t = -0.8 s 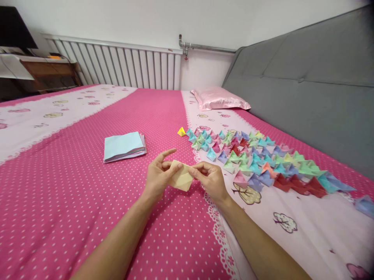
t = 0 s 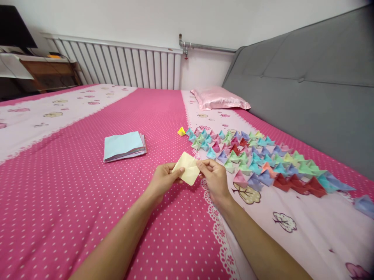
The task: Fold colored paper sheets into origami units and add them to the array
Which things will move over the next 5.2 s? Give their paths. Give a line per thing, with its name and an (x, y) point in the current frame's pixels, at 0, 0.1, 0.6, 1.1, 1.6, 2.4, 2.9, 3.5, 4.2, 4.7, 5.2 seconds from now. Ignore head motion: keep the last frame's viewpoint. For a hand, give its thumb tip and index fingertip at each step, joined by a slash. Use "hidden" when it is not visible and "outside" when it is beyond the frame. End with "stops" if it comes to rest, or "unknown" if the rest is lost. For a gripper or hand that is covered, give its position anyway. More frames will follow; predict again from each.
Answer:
pale yellow folded paper: (188, 168) (188, 167) (194, 182) (192, 181) (191, 187) (180, 176) (180, 176) (181, 177) (187, 179) (190, 175) (186, 174)
left hand: (189, 168)/(188, 172) (187, 166)/(189, 171) (193, 176)/(191, 184) (190, 171)/(192, 173) (193, 175)/(194, 182) (177, 166)/(180, 166) (178, 166)/(180, 167) (179, 167)/(183, 169) (184, 169)/(188, 172) (191, 177)/(194, 175) (189, 172)/(191, 172)
right hand: (198, 162)/(198, 166) (199, 161)/(199, 165) (193, 167)/(193, 162) (193, 166)/(192, 166) (189, 169)/(187, 171) (193, 173)/(186, 166) (194, 172)/(185, 169) (188, 179)/(179, 172) (186, 173)/(188, 170) (187, 172)/(194, 165) (191, 167)/(194, 172)

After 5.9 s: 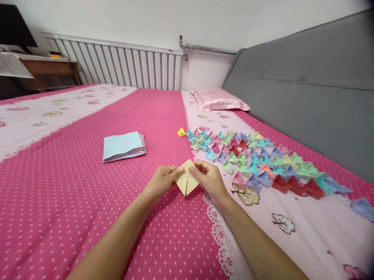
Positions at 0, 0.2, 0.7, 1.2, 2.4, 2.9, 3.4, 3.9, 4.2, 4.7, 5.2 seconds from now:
pale yellow folded paper: (187, 178) (189, 184) (189, 180) (184, 180) (188, 166) (186, 167) (184, 165) (185, 165) (187, 162) (187, 161) (189, 158)
left hand: (187, 170)/(188, 180) (191, 173)/(188, 184) (186, 166)/(182, 175) (181, 162)/(178, 173) (185, 171)/(182, 172) (185, 169)/(182, 174) (182, 167)/(180, 170) (181, 167)/(179, 170) (182, 165)/(178, 166) (179, 162)/(179, 164) (180, 163)/(179, 162)
right hand: (191, 168)/(190, 165) (191, 168)/(191, 170) (193, 166)/(194, 169) (191, 169)/(194, 169) (190, 170)/(189, 164) (188, 171)/(188, 167) (193, 166)/(196, 170) (195, 165)/(198, 169) (197, 163)/(201, 168) (198, 162)/(200, 166) (200, 162)/(199, 163)

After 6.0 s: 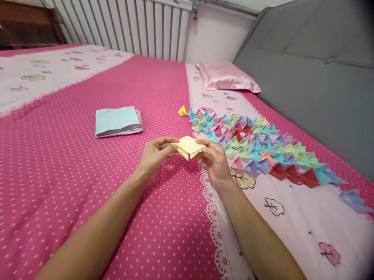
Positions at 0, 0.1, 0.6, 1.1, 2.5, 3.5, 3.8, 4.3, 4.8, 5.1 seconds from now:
pale yellow folded paper: (188, 147) (188, 147) (188, 146) (188, 146) (188, 162) (187, 164) (182, 158) (182, 157) (179, 156) (179, 156)
left hand: (179, 145)/(179, 142) (179, 145)/(179, 142) (184, 148)/(180, 142) (182, 144)/(179, 143) (190, 155)/(186, 165) (191, 155)/(185, 167) (184, 149)/(185, 159) (182, 149)/(184, 155) (178, 147)/(179, 151) (177, 146)/(177, 148)
right hand: (202, 148)/(197, 141) (203, 148)/(198, 142) (198, 148)/(198, 142) (197, 145)/(196, 145) (193, 148)/(193, 149) (192, 149)/(192, 150) (190, 149)/(189, 147) (193, 149)/(193, 144) (195, 148)/(188, 143) (191, 155)/(186, 142)

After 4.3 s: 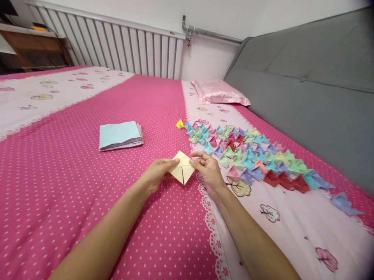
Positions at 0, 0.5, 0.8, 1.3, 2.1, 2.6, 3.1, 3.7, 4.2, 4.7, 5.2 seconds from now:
pale yellow folded paper: (182, 168) (179, 167) (178, 166) (176, 168) (181, 168) (185, 173) (186, 169) (190, 170) (186, 159) (183, 154) (184, 155)
left hand: (181, 161)/(183, 166) (178, 159)/(179, 162) (177, 158)/(177, 159) (179, 161)/(178, 164) (185, 163)/(184, 163) (181, 162)/(180, 166) (180, 161)/(179, 166) (188, 174)/(186, 174) (183, 167)/(181, 167) (183, 163)/(184, 158) (185, 163)/(186, 158)
right hand: (191, 160)/(191, 156) (192, 159)/(187, 155) (189, 165)/(184, 154) (186, 164)/(184, 162) (186, 165)/(192, 158) (193, 157)/(195, 153) (195, 155)/(195, 152) (191, 158)/(190, 161) (213, 148)/(212, 144) (195, 156)/(191, 151) (187, 162)/(188, 152)

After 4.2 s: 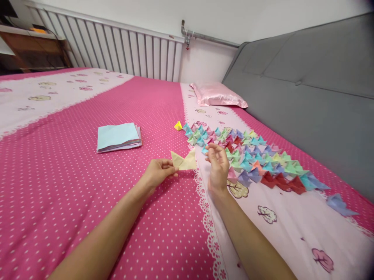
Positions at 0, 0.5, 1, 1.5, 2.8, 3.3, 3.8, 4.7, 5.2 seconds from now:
pale yellow folded paper: (185, 161) (181, 156) (182, 157) (182, 158) (181, 159) (184, 158) (180, 153) (181, 157) (189, 166)
left hand: (182, 169)/(179, 169) (181, 165)/(182, 160) (183, 164)/(185, 160) (184, 166)/(181, 159) (183, 167)/(181, 170) (184, 166)/(183, 169) (179, 159)/(179, 160) (179, 159)/(179, 161) (187, 168)/(187, 172)
right hand: (211, 150)/(210, 145) (193, 157)/(189, 153) (185, 164)/(186, 153) (190, 159)/(186, 161) (189, 160)/(188, 157) (189, 160)/(189, 160) (189, 160)/(189, 158) (189, 162)/(186, 157) (186, 164)/(184, 155)

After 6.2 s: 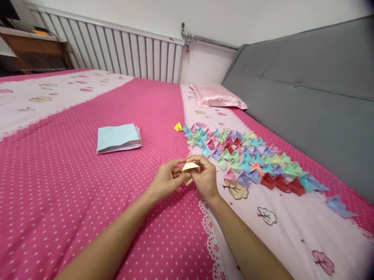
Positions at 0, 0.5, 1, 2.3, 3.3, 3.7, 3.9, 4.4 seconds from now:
pale yellow folded paper: (190, 169) (180, 163) (184, 169) (188, 173) (188, 169) (185, 164) (187, 169) (188, 171)
left hand: (193, 175)/(192, 162) (176, 162)/(182, 155) (188, 174)/(185, 158) (193, 180)/(190, 183) (191, 178)/(190, 177) (190, 174)/(188, 173) (191, 178)/(191, 178) (193, 180)/(189, 184)
right hand: (188, 167)/(188, 162) (190, 167)/(179, 160) (187, 164)/(187, 162) (188, 164)/(191, 168) (191, 158)/(189, 162) (185, 166)/(185, 163) (187, 163)/(187, 167) (190, 160)/(190, 170)

